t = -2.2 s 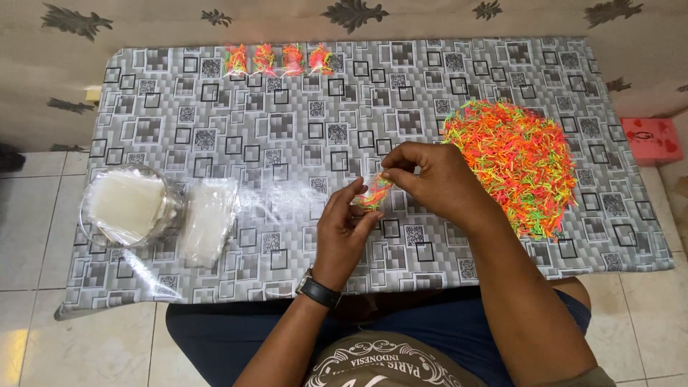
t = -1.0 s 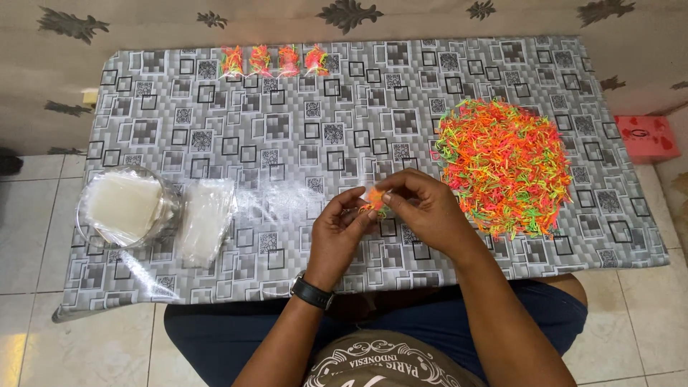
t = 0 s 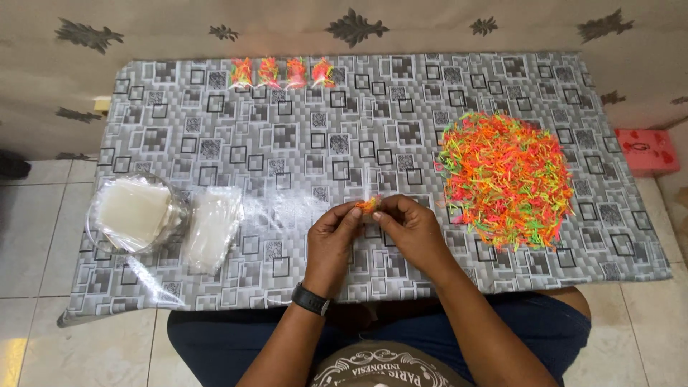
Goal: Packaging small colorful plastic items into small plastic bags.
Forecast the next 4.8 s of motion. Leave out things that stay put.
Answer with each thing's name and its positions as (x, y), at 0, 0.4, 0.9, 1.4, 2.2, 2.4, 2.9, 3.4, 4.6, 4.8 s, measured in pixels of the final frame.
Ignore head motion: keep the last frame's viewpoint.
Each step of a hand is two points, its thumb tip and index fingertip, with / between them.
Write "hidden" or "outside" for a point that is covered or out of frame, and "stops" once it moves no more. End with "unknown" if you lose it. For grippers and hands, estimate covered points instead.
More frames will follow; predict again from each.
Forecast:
small clear bag of colorful plastic pieces: (369, 205) (372, 119) (352, 74) (351, 58) (364, 74) stops
small clear plastic bag: hidden hidden hidden hidden hidden hidden hidden (217, 220) (357, 228) (371, 244)
left hand: (356, 212)/(358, 203) (338, 182)/(335, 173) (337, 177)/(336, 169) (341, 177)/(340, 168) (342, 184)/(340, 176) (340, 186)/(340, 180) (285, 232)/(278, 215) (230, 245)/(217, 234) (350, 221)/(353, 215) (363, 229)/(368, 219)
right hand: (377, 216)/(375, 208) (387, 127)/(387, 125) (371, 79)/(370, 78) (349, 99)/(351, 81) (482, 184)/(495, 165) (493, 178)/(496, 158) (435, 212)/(445, 196) (485, 187)/(488, 182) (454, 311)/(432, 308) (445, 337)/(450, 332)

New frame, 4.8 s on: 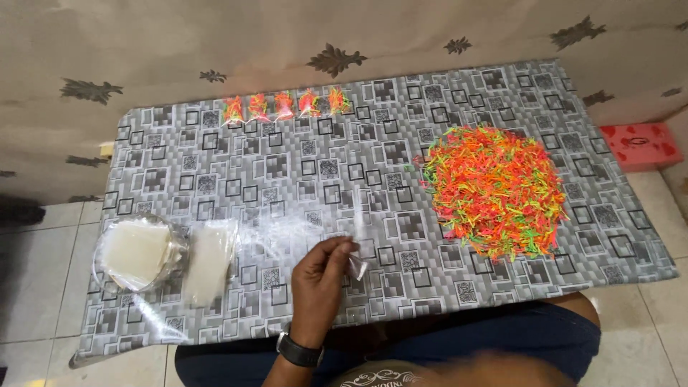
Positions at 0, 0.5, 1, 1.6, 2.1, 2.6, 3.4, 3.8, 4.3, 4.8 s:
small clear plastic bag: (356, 263) (368, 270) (365, 254) (356, 248) (360, 252) (361, 251) (372, 254) (372, 255) (369, 247) (360, 247)
pinch of colorful plastic pieces: hidden hidden hidden hidden (489, 193) (485, 199) (388, 240) (381, 232) (365, 249) (356, 250)
left hand: (346, 249)/(351, 239) (362, 259)/(364, 252) (382, 278)/(364, 225) (372, 256)/(349, 214) (379, 262)/(358, 222) (377, 262)/(358, 221) (384, 266)/(365, 224) (387, 268)/(367, 228) (384, 257)/(358, 225) (374, 259)/(347, 227)
right hand: (411, 353)/(417, 347) (385, 262)/(387, 247) (392, 257)/(376, 243) (467, 220)/(487, 204) (486, 199)/(485, 189) (484, 204)/(487, 195) (392, 243)/(389, 234) (389, 239)/(382, 223) (398, 227)/(388, 215) (446, 215)/(458, 193)

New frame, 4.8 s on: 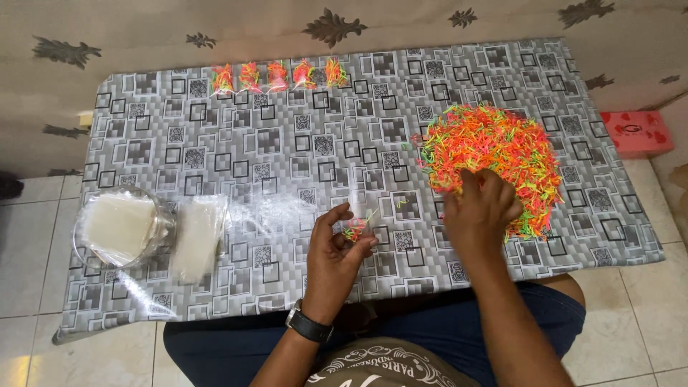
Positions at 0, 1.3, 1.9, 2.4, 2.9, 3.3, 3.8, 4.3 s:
small clear plastic bag: (358, 227) (370, 229) (363, 230) (361, 228) (362, 231) (341, 198) (351, 190) (355, 201)
left hand: (372, 239)/(345, 206) (388, 243)/(363, 207) (380, 242)/(355, 208) (378, 245)/(352, 211) (378, 246)/(352, 211) (357, 211)/(330, 177) (368, 203)/(342, 166) (372, 212)/(346, 177)
right hand: (445, 195)/(459, 173) (394, 215)/(393, 208) (394, 200)/(389, 179) (455, 176)/(453, 162) (485, 162)/(490, 148) (461, 183)/(466, 168) (415, 169)/(419, 156) (383, 184)/(376, 180)

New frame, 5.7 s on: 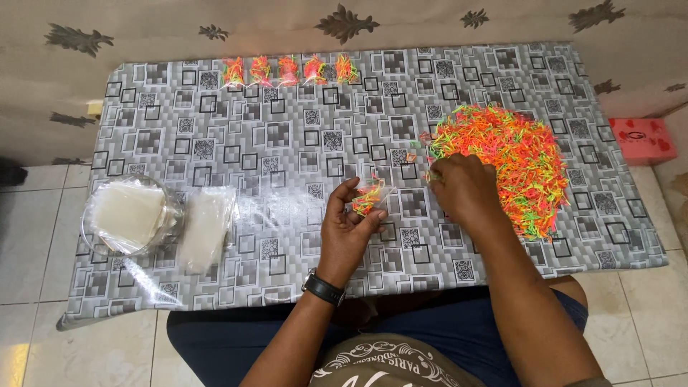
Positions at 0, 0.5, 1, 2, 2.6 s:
small clear plastic bag: (367, 199) (375, 179) (377, 157) (372, 160) (360, 159)
left hand: (380, 211)/(353, 179) (388, 195)/(366, 157) (380, 172)/(359, 139) (365, 166)/(367, 163) (362, 166)/(357, 155)
right hand: (434, 183)/(435, 171) (414, 164)/(408, 154) (414, 144)/(400, 137) (387, 161)/(382, 159) (421, 174)/(418, 164)

